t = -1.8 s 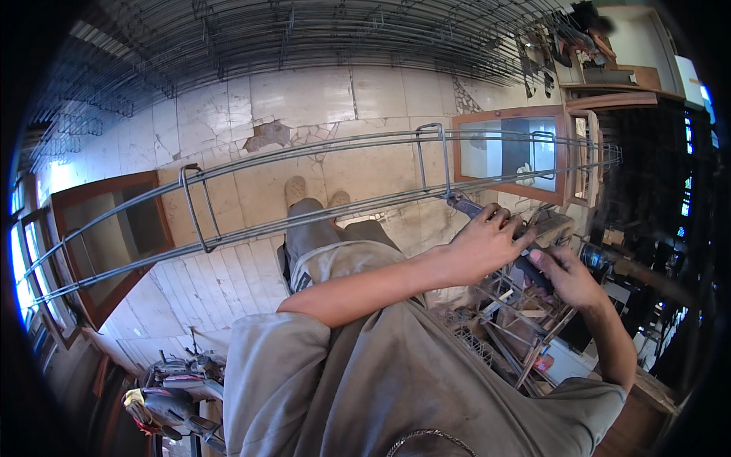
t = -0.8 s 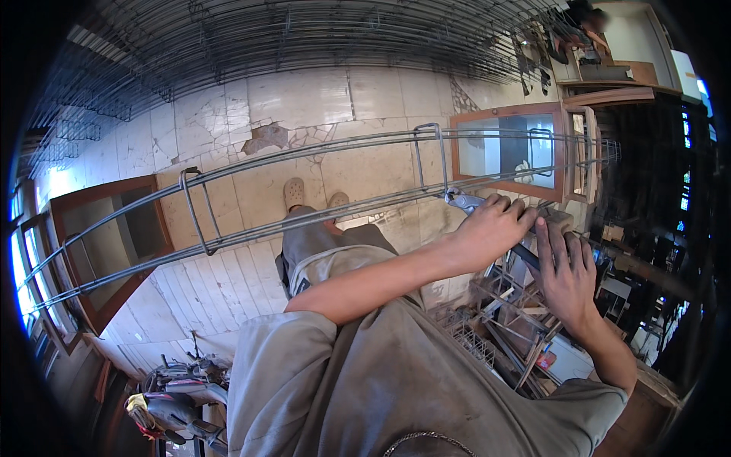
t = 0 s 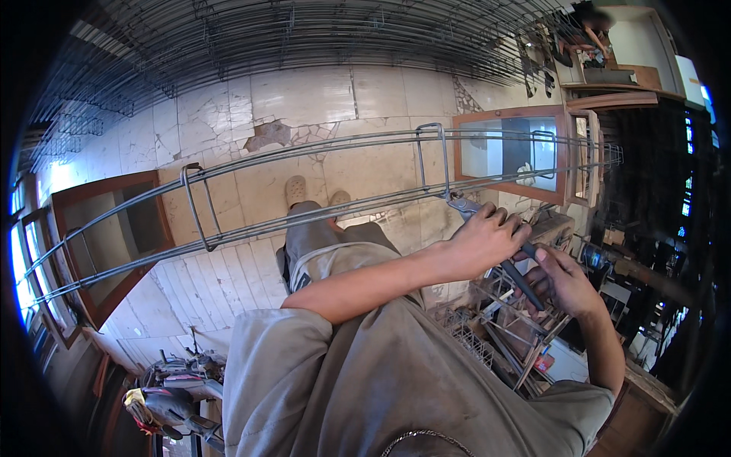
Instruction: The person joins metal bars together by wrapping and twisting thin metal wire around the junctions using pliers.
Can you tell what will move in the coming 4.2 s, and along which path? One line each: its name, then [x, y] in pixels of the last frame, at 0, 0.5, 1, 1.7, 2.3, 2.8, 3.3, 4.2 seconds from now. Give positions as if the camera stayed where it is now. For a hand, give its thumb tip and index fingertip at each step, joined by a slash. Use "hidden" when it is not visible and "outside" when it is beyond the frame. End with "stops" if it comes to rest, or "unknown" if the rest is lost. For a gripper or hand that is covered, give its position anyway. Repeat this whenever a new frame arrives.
black and orange end-cutting pliers: [497, 242] [506, 236] [424, 292] [222, 453] [116, 380] [52, 310] stops
left hand: [496, 246]/[518, 228] [488, 271]/[520, 248] [371, 250]/[382, 262] [223, 361]/[229, 353] [152, 366]/[157, 362] [82, 282]/[80, 278] [57, 364]/[60, 361] unknown
right hand: [524, 271]/[530, 242] [538, 258]/[510, 272] [439, 291]/[429, 272] [279, 369]/[273, 359] [152, 329]/[158, 324] [83, 283]/[82, 271] [90, 289]/[90, 279] [145, 330]/[150, 323]

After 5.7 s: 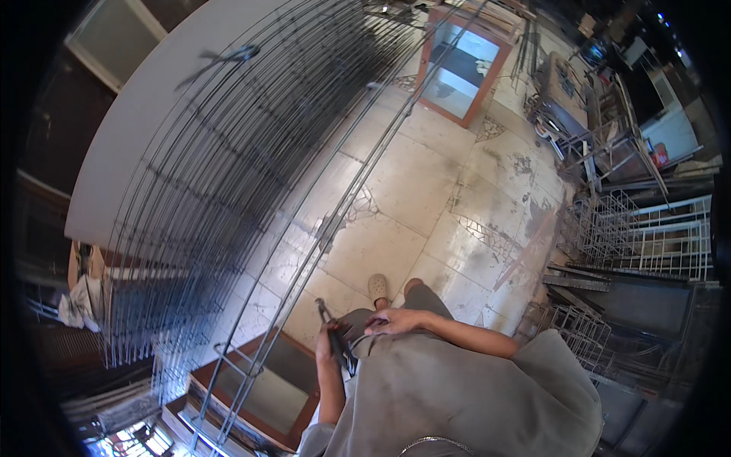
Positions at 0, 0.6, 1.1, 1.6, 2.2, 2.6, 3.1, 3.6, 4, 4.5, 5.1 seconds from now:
black and orange end-cutting pliers: [335, 337] [491, 143] [480, 57] [453, 36] [451, 32] stops
left hand: [330, 324]/[335, 324] [484, 155]/[464, 151] [458, 62]/[439, 51] [460, 59]/[445, 61] [460, 48]/[451, 57] [458, 49]/[447, 59] [439, 53]/[423, 59] [382, 96]/[373, 114] [357, 131]/[359, 143] [357, 137]/[359, 148] [358, 137]/[361, 149]
right hand: [367, 333]/[366, 328] [496, 168]/[495, 162] [491, 76]/[494, 68] [464, 55]/[467, 48] [469, 52]/[465, 42] [481, 42]/[480, 39] outside [253, 39]/[251, 37] [250, 54]/[247, 51] [257, 48]/[254, 48] [256, 49]/[251, 50]

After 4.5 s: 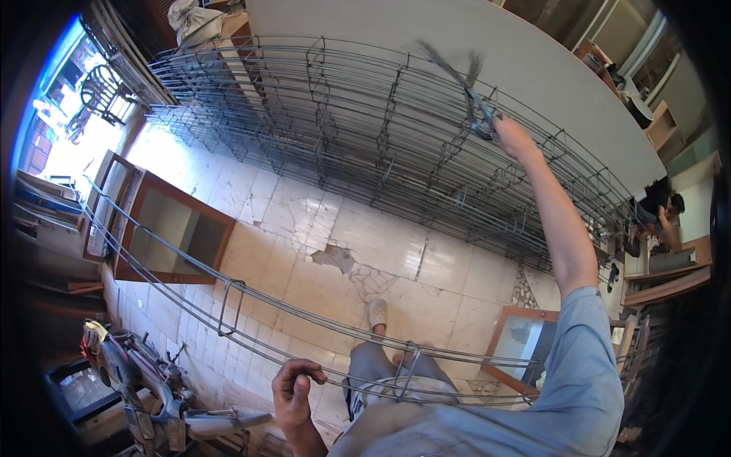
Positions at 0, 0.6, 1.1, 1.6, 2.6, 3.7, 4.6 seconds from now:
thin tie wire strands: hidden hidden [496, 140] [514, 169] [573, 266] hidden hidden
left hand: [302, 380]/[313, 366] [301, 383]/[313, 369] [307, 381]/[318, 365] [346, 377]/[353, 363] [450, 124]/[461, 130] [655, 402]/[648, 406] [642, 384]/[640, 387]
right hand: [496, 133]/[496, 129] [492, 134]/[490, 126] [502, 157]/[503, 144] [520, 182]/[523, 176] [577, 308]/[591, 311] outside outside

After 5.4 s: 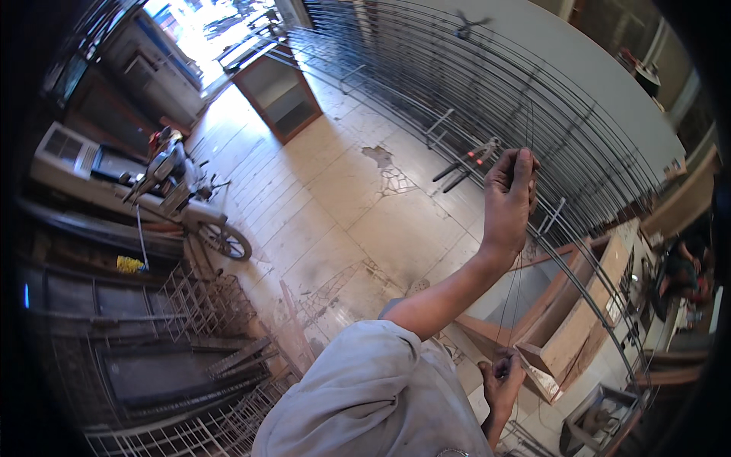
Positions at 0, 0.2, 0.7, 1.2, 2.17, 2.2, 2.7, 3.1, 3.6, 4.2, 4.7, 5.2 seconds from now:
thin tie wire strands: [517, 272] [498, 275] [452, 304] [436, 312] [505, 317] [504, 320] [540, 328] [541, 292] [518, 312] [519, 313] [507, 271] [528, 243]
left hand: [524, 152]/[533, 167] [488, 144]/[498, 156] [404, 170]/[415, 177] [378, 187]/[388, 191] [509, 263]/[518, 274] [508, 263]/[517, 273] [549, 317]/[547, 320] [540, 272]/[542, 266] [535, 240]/[524, 233] [533, 237]/[518, 232] [534, 239]/[520, 232] [535, 238]/[525, 235]
right hand: [476, 367]/[501, 352] [472, 376]/[491, 367] [476, 379]/[475, 372] [457, 391]/[465, 377] [497, 346]/[498, 335] [497, 347]/[498, 337] [536, 334]/[531, 334] [546, 306]/[541, 309] [517, 314]/[512, 316] [517, 316]/[515, 316] [508, 274]/[507, 277] [526, 247]/[525, 250]

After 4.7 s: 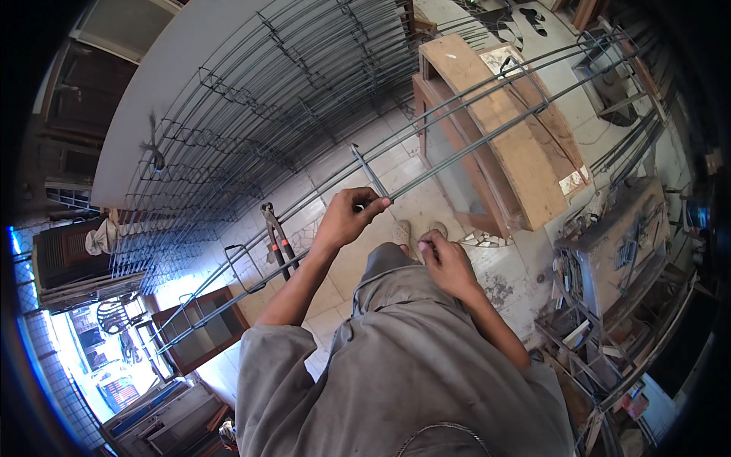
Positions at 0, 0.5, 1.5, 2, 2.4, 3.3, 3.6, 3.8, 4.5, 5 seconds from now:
thin tie wire strands: [418, 241] [394, 205] [393, 204] [392, 202] [394, 201] [389, 191] [388, 189] [387, 187] [385, 178] [387, 176]
left hand: [390, 202]/[377, 208] [389, 201]/[383, 204] [389, 199]/[378, 198] [387, 200]/[378, 197] [390, 198]/[378, 191] [391, 202]/[385, 189] [398, 203]/[386, 191] [397, 202]/[386, 192] stops
right hand: [422, 244]/[426, 241] [398, 212]/[401, 211] [393, 209]/[397, 206] [394, 213]/[397, 209] [397, 208]/[401, 207] [393, 182]/[380, 160] [391, 176]/[382, 157] [392, 180]/[383, 159] [385, 158]/[379, 143] [383, 153]/[377, 138]

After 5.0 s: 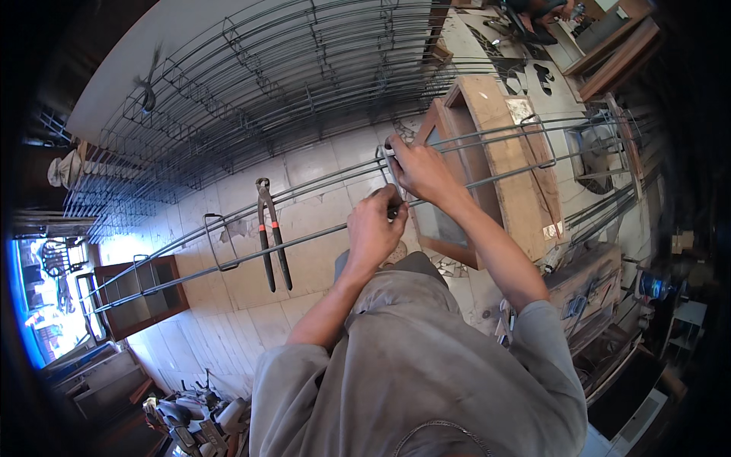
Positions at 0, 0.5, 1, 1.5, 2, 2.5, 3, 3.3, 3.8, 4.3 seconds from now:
thin tie wire strands: [399, 186] [403, 193] [398, 197] [397, 203] [403, 204] [396, 207] [399, 193] [400, 185] [402, 192] [408, 191]
left hand: [405, 205]/[395, 206] [397, 200]/[386, 204] [395, 199]/[383, 205] [395, 200]/[384, 205] [400, 201]/[391, 205] [399, 213]/[400, 202] [391, 195]/[389, 191] [397, 191]/[396, 195] [397, 188]/[394, 188] [401, 185]/[404, 178]
right hand: [399, 163]/[396, 148] [410, 207]/[409, 180] [401, 201]/[396, 178] [400, 216]/[407, 200] [412, 221]/[404, 203] [403, 227]/[386, 216] [375, 201]/[355, 193] [405, 204]/[411, 189] [408, 204]/[413, 201] [414, 219]/[407, 216]

